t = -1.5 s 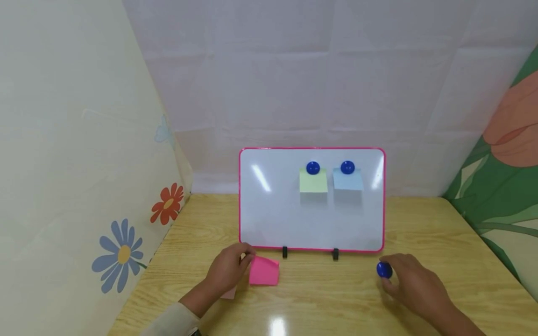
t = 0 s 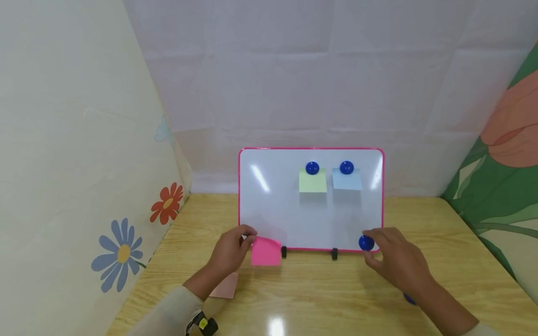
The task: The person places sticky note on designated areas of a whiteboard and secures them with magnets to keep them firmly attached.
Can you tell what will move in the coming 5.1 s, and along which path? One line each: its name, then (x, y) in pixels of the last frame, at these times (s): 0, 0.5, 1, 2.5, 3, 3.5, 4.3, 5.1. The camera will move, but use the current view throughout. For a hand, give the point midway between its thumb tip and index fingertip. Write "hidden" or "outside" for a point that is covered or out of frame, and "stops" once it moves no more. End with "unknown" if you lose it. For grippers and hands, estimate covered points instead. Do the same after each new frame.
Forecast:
hot pink sticky note: (266, 252) (268, 245) (268, 241) (268, 231) (268, 225) (269, 219) (268, 212) (269, 206)
round blue magnet: (367, 243) (359, 237) (353, 230) (339, 220) (336, 216) (333, 213) (329, 209) (322, 204)
left hand: (247, 237) (247, 233) (248, 228) (248, 218) (248, 213) (249, 207) (248, 200) (249, 193)
right hand: (356, 245) (349, 239) (343, 234) (329, 223) (327, 220) (323, 216) (318, 212) (313, 207)

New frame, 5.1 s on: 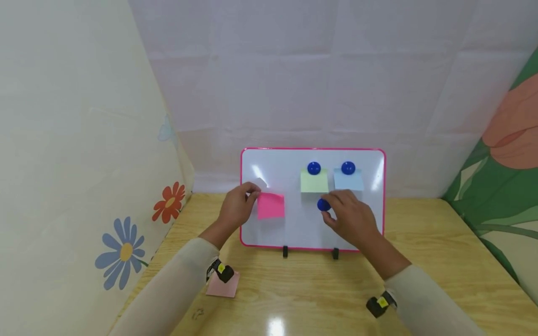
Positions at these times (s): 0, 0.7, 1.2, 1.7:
hot pink sticky note: (271, 205) (272, 199) (272, 196) (273, 192)
round blue magnet: (324, 204) (321, 200) (319, 197) (317, 195)
left hand: (251, 193) (251, 186) (252, 184) (252, 180)
right hand: (314, 207) (310, 201) (309, 199) (307, 196)

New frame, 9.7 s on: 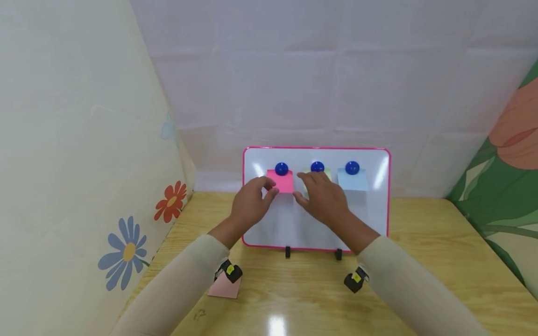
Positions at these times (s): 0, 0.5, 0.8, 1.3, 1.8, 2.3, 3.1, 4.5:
left hand: (268, 189) (264, 201) (263, 205) (256, 219) (245, 231) (239, 237) (225, 253) (217, 267)
right hand: (287, 185) (304, 198) (314, 204) (325, 214) (338, 222) (355, 230) (368, 243) (397, 290)

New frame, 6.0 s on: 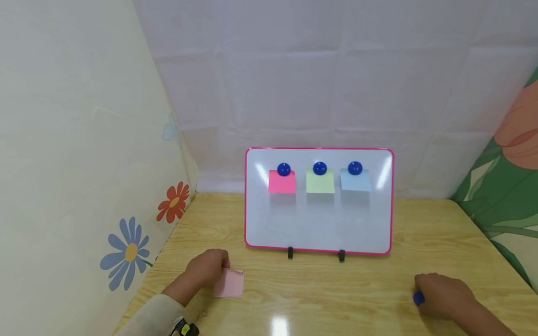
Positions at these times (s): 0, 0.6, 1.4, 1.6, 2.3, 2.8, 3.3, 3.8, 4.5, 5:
pale pink sticky note: (230, 284) (237, 278) (247, 269) (253, 266) (267, 259) (274, 254) (279, 251) (286, 247) (292, 242) (297, 239)
round blue magnet: (419, 298) (417, 297) (407, 271) (404, 262) (395, 249) (390, 245) (384, 243) (376, 242) (365, 238) (356, 235)
left hand: (215, 268) (219, 264) (232, 254) (235, 252) (247, 244) (255, 240) (259, 237) (266, 233) (272, 229) (278, 226)
right hand: (411, 303) (409, 304) (394, 273) (393, 265) (385, 250) (381, 246) (374, 244) (367, 243) (353, 239) (345, 235)

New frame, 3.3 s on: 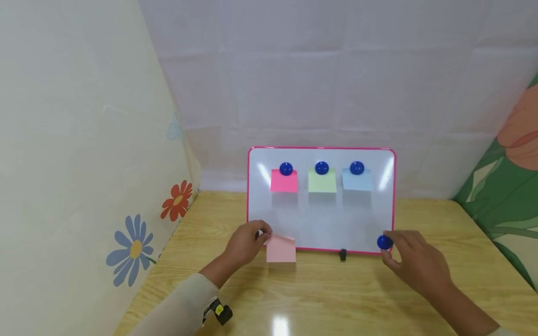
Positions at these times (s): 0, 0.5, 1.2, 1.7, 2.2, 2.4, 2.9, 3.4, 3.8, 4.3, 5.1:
pale pink sticky note: (281, 249) (288, 246) (294, 241) (299, 238) (302, 235) (302, 234) (302, 232) stops
round blue magnet: (385, 242) (377, 241) (366, 237) (357, 234) (350, 232) (348, 231) (340, 228) (332, 225) (328, 224) (321, 223) (308, 221)
left hand: (261, 235) (268, 232) (274, 228) (280, 224) (283, 222) (283, 221) (284, 219) stops
right hand: (375, 243) (368, 242) (355, 238) (347, 234) (340, 234) (338, 233) (330, 230) (323, 226) (318, 225) (311, 224) (299, 221)

